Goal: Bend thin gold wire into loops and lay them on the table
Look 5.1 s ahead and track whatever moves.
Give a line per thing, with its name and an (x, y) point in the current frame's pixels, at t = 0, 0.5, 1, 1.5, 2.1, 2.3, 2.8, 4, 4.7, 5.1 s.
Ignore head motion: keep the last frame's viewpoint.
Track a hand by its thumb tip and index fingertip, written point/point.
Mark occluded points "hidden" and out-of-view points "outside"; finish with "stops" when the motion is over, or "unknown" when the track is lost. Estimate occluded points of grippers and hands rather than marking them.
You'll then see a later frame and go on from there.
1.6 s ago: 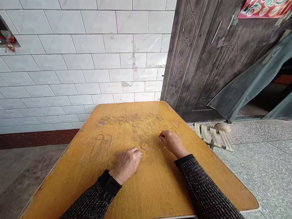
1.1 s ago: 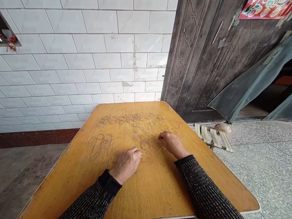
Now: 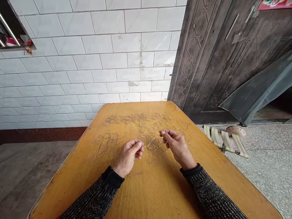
thin gold wire: (153, 143) (150, 142) (148, 143) (147, 146) (145, 144) (146, 142) (142, 146) (138, 145) (139, 148) (138, 148)
left hand: (143, 143)/(142, 147) (142, 143)/(142, 145) (145, 146)/(142, 147) (147, 147)/(144, 148) (144, 145)/(143, 147) (144, 143)/(142, 145) (134, 138)/(132, 136) (133, 137)/(130, 135) (137, 139)/(136, 140) (136, 138)/(135, 141)
right hand: (161, 131)/(160, 135) (157, 134)/(153, 140) (155, 136)/(152, 143) (149, 143)/(149, 148) (148, 144)/(149, 149) (148, 143)/(149, 146) (148, 147)/(152, 148) (141, 150)/(139, 156) (139, 150)/(139, 154) (138, 152)/(138, 157)

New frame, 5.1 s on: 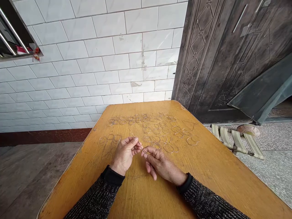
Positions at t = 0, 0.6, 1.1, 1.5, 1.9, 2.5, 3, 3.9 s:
thin gold wire: (142, 150) (138, 149) (138, 149) (136, 149) (142, 147) (152, 148) (153, 149) (154, 152)
left hand: (139, 139)/(138, 143) (134, 136)/(131, 138) (132, 135)/(132, 139) (128, 133)/(128, 136) (138, 139)/(137, 138) (152, 152)/(152, 154) (154, 153)/(153, 156) (152, 174)/(151, 178)
right hand: (142, 153)/(142, 159) (142, 156)/(140, 163) (143, 155)/(141, 162) (142, 156)/(139, 165) (145, 153)/(141, 161) (153, 140)/(154, 146) (155, 140)/(155, 148) (159, 138)/(157, 145)

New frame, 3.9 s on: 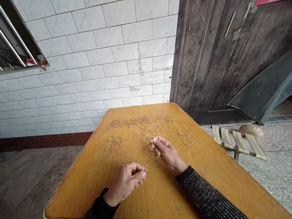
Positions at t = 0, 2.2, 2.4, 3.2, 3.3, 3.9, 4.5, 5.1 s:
thin gold wire: hidden (162, 148) (162, 148) (167, 147) (168, 147) (155, 150) stops
left hand: (147, 172)/(147, 176) (155, 156)/(152, 162) (150, 149)/(148, 158) (146, 144)/(143, 153) (146, 144)/(143, 153) (151, 147)/(151, 147) (150, 147)/(149, 145) (149, 147)/(150, 144)

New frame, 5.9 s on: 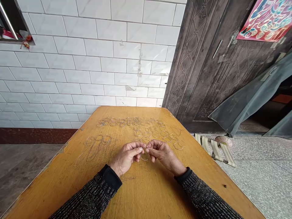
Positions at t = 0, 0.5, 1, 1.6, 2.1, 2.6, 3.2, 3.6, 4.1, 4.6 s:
thin gold wire: (145, 153) (145, 153) (144, 145) (140, 155) (143, 152) (142, 152) (140, 148) (142, 147) stops
left hand: (143, 150)/(145, 148) (143, 149)/(144, 145) (136, 141)/(134, 139) (139, 145)/(139, 144) (142, 146)/(143, 142) (140, 143)/(141, 144) (136, 140)/(136, 143) (137, 145)/(140, 145) (137, 144)/(139, 146) (139, 142)/(140, 144)
right hand: (145, 149)/(148, 150) (145, 147)/(149, 150) (152, 141)/(153, 141) (150, 148)/(145, 155) (144, 158)/(143, 163) (143, 160)/(143, 165) (145, 149)/(143, 155) stops

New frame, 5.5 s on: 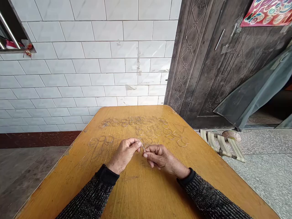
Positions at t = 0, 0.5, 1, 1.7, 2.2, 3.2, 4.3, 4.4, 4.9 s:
left hand: (141, 142)/(140, 150) (135, 138)/(132, 143) (134, 136)/(131, 142) (135, 136)/(134, 132) (141, 144)/(142, 142) (140, 139)/(142, 140) (140, 140)/(142, 136) (140, 139)/(141, 137) (137, 138)/(138, 143)
right hand: (143, 154)/(148, 161) (141, 165)/(137, 159) (142, 169)/(136, 157) (143, 154)/(146, 161) (144, 150)/(143, 146) (148, 145)/(145, 150) (147, 143)/(149, 152) stops

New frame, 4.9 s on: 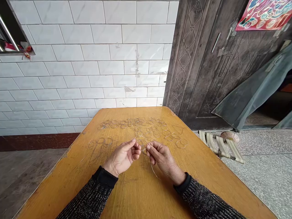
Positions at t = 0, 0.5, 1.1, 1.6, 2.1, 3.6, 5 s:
thin gold wire: (145, 150) (144, 150) (143, 150) (143, 150) (144, 148) (150, 151) (154, 151)
left hand: (136, 140)/(137, 146) (136, 141)/(136, 146) (136, 141)/(138, 141) (137, 140)/(138, 143) (134, 138)/(138, 139) (152, 157)/(149, 161) (151, 166)/(152, 171)
right hand: (146, 144)/(149, 154) (146, 145)/(149, 154) (146, 146)/(147, 155) (145, 146)/(146, 155) (147, 145)/(145, 148) (154, 138)/(154, 145) (156, 136)/(157, 143)

